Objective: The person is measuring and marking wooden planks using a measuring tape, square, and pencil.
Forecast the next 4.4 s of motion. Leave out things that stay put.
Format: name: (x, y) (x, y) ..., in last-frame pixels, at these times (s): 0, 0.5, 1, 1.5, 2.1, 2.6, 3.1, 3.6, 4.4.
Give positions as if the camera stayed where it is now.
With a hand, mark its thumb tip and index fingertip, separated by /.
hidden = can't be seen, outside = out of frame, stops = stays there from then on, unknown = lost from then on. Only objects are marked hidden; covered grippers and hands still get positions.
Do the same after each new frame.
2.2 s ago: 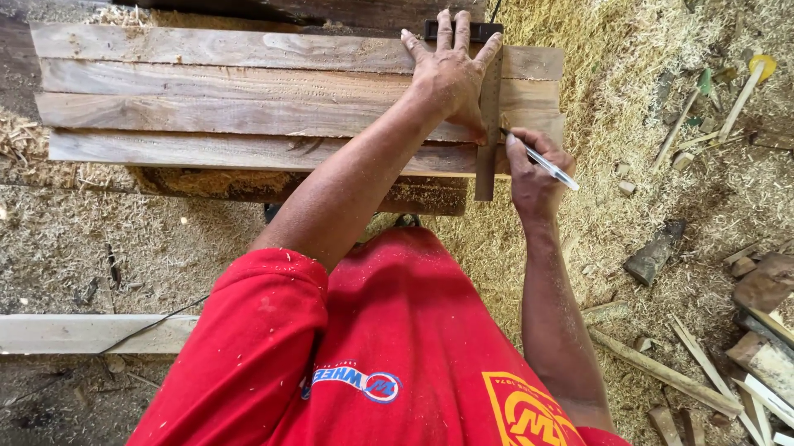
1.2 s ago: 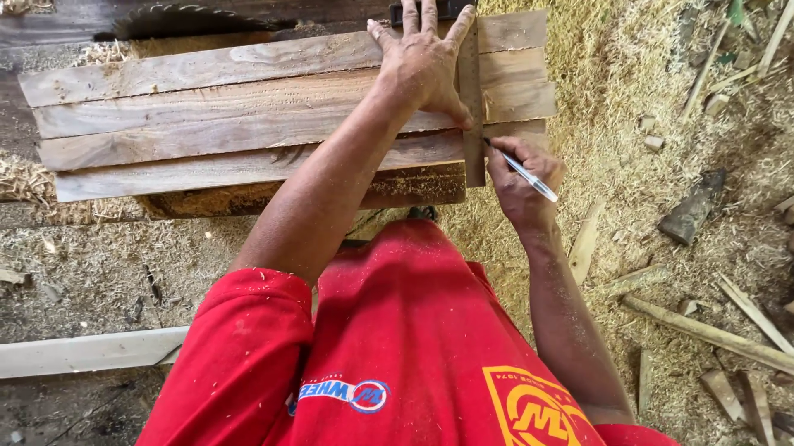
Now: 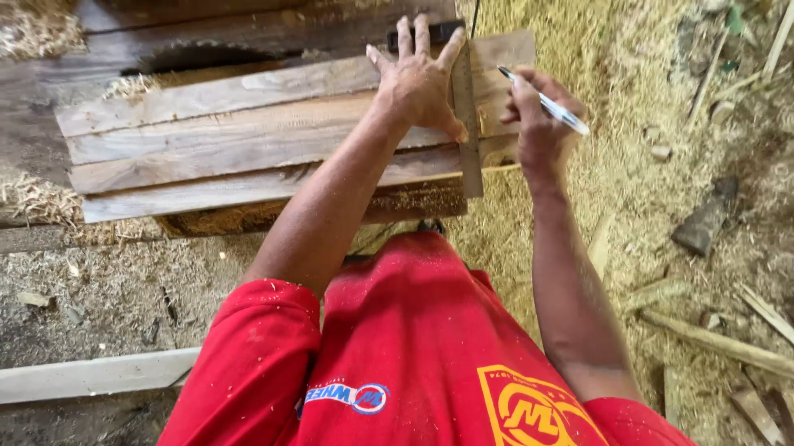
metal try square with black handle: (464, 102) (462, 101) (463, 100) (463, 103) (463, 102) (459, 107) (278, 151) outside (110, 178)
white ballpoint pen: (546, 102) (505, 68) (524, 149) (518, 179) (516, 185) (492, 201) (390, 220) (167, 218) (125, 74)
left hand: (461, 142)/(459, 27) (459, 145)/(454, 33) (461, 142)/(454, 31) (464, 144)/(455, 28) (462, 146)/(458, 30) (442, 107)/(441, 9) (250, 150)/(193, 85) outside (84, 265)/(113, 251)
right hand: (522, 82)/(516, 75) (488, 58)/(480, 50) (507, 133)/(497, 128) (504, 157)/(494, 147) (505, 169)/(495, 158) (469, 185)/(460, 193) (364, 210)/(359, 213) (129, 233)/(150, 208) (126, 99)/(139, 98)

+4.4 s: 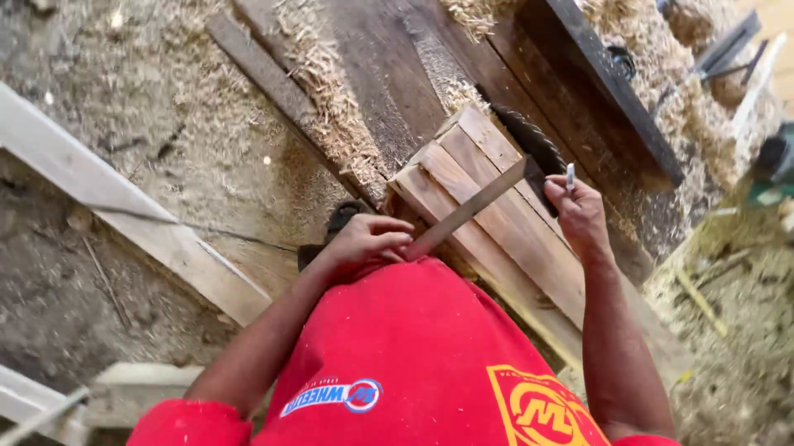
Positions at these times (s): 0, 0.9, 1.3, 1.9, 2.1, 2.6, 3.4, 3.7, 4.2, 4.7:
metal try square with black handle: (478, 201) (484, 182) (484, 184) (484, 184) (485, 181) (487, 181) (480, 187) (478, 188) (474, 198) (474, 197)
white ballpoint pen: (569, 181) (566, 151) (570, 152) (573, 153) (572, 150) (569, 151) (479, 182) (476, 182) (488, 177) (486, 177)
left hand: (402, 230)/(408, 228) (445, 221)/(439, 224) (442, 224)/(444, 227) stops
right hand: (548, 186)/(544, 184) (539, 158)/(539, 150) (541, 158)/(539, 150) (541, 158)/(539, 150) (541, 157)/(539, 150) (542, 157)/(539, 150) (460, 199)/(458, 195) (457, 196)/(454, 195) (468, 196)/(466, 192) (467, 195)/(465, 192)

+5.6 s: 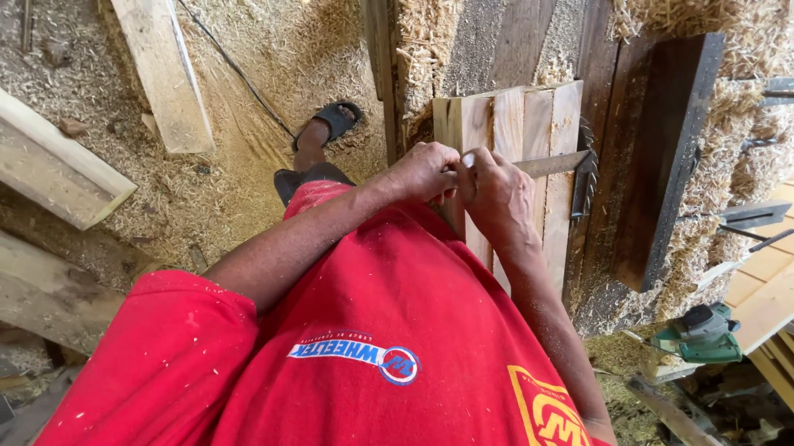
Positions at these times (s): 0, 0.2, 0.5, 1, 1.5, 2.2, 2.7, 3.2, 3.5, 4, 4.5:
metal try square with black handle: (531, 168) (535, 165) (510, 170) (510, 172) (522, 169) (523, 169) (526, 167) (527, 166) (528, 167) (535, 166) (577, 240)
white ballpoint pen: (469, 161) (514, 151) (563, 151) (565, 151) (591, 149) (596, 147) (616, 146) (645, 149) (606, 142) (502, 164) (611, 391)
left hand: (462, 179)/(457, 185) (462, 180)/(457, 184) (462, 179)/(454, 183) (462, 180)/(456, 184) (463, 178)/(455, 182) (462, 179)/(455, 183) (462, 179)/(455, 183) (462, 178)/(455, 183) (462, 178)/(455, 183) (462, 179)/(455, 186) (494, 223)/(479, 233)
right hand: (462, 166)/(467, 165) (482, 157)/(482, 156) (525, 154)/(522, 152) (527, 153)/(522, 152) (547, 149)/(544, 149) (556, 147)/(553, 147) (575, 145)/(573, 145) (601, 141)/(599, 139) (587, 137)/(583, 141) (474, 164)/(478, 166) (583, 365)/(584, 353)

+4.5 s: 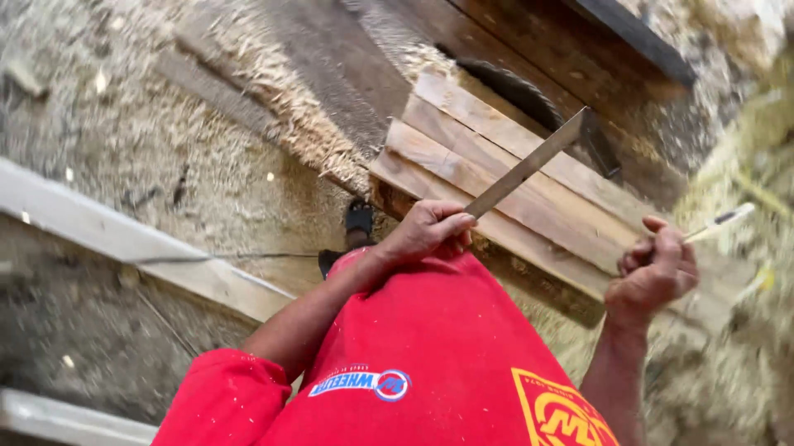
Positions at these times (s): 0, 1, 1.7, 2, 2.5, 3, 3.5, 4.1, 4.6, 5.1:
metal try square with black handle: (533, 162) (424, 170) (387, 132) (406, 75) (404, 55) (414, 51) (416, 54) stops
white ballpoint pen: (703, 230) (489, 237) (397, 201) (440, 204) (507, 220) (515, 203) (519, 197) (524, 169) (478, 125) (473, 123)
left hand: (467, 217)/(468, 231) (328, 103)/(343, 92) (382, 132)/(395, 119) (391, 102)/(398, 63) (414, 75)/(411, 50) (418, 66)/(422, 43) (419, 68)/(423, 45) stops
right hand: (657, 232)/(647, 222) (453, 256)/(450, 261) (398, 216)/(398, 213) (425, 225)/(423, 224) (491, 231)/(481, 239) (499, 212)/(489, 219) (504, 206)/(493, 215) (514, 162)/(489, 171) (462, 98)/(465, 95) (453, 95)/(456, 96)

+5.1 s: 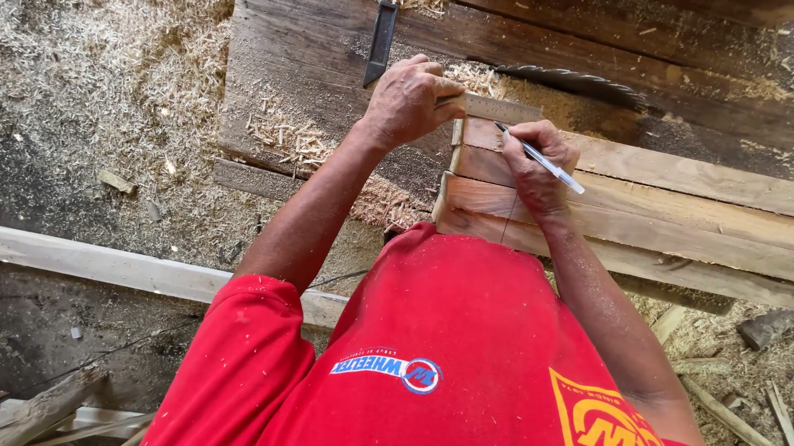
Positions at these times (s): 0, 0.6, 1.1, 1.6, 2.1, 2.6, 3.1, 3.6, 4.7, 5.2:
metal try square with black handle: (452, 102) (451, 103) (452, 102) (353, 174) (520, 189) (489, 186) (483, 181) (482, 177) (483, 178) (497, 165)
white ballpoint pen: (541, 159) (541, 157) (563, 152) (499, 190) (603, 104) (551, 90) (548, 84) (551, 80) (545, 93) (529, 115)
left hand: (464, 116)/(461, 88) (463, 116)/(460, 88) (462, 115)/(458, 90) (343, 165)/(331, 149) (482, 264)/(488, 260) (460, 256)/(462, 254) (464, 243)/(467, 246) (460, 244)/(467, 248) (464, 241)/(470, 248) (486, 215)/(486, 216)
right hand: (509, 133)/(513, 134) (509, 132)/(512, 133) (523, 127)/(524, 131) (471, 231)/(473, 180) (581, 128)/(574, 117) (537, 119)/(532, 112) (531, 113)/(528, 107) (533, 106)/(531, 102) (531, 115)/(526, 106) unknown

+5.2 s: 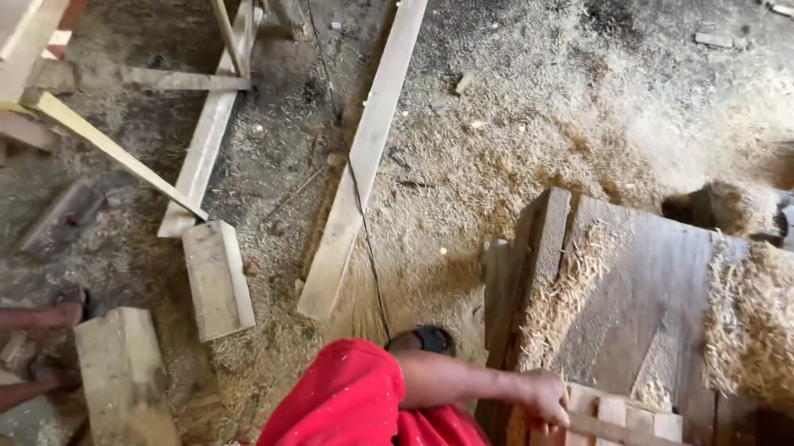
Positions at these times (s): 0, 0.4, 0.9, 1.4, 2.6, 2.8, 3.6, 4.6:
metal try square with black handle: (627, 434) (629, 419) (627, 414) (634, 422) (649, 423) (647, 425) (631, 424) (629, 424)
white ballpoint pen: outside outside (682, 441) (636, 418) (619, 410) (603, 409) (691, 436) (656, 418)

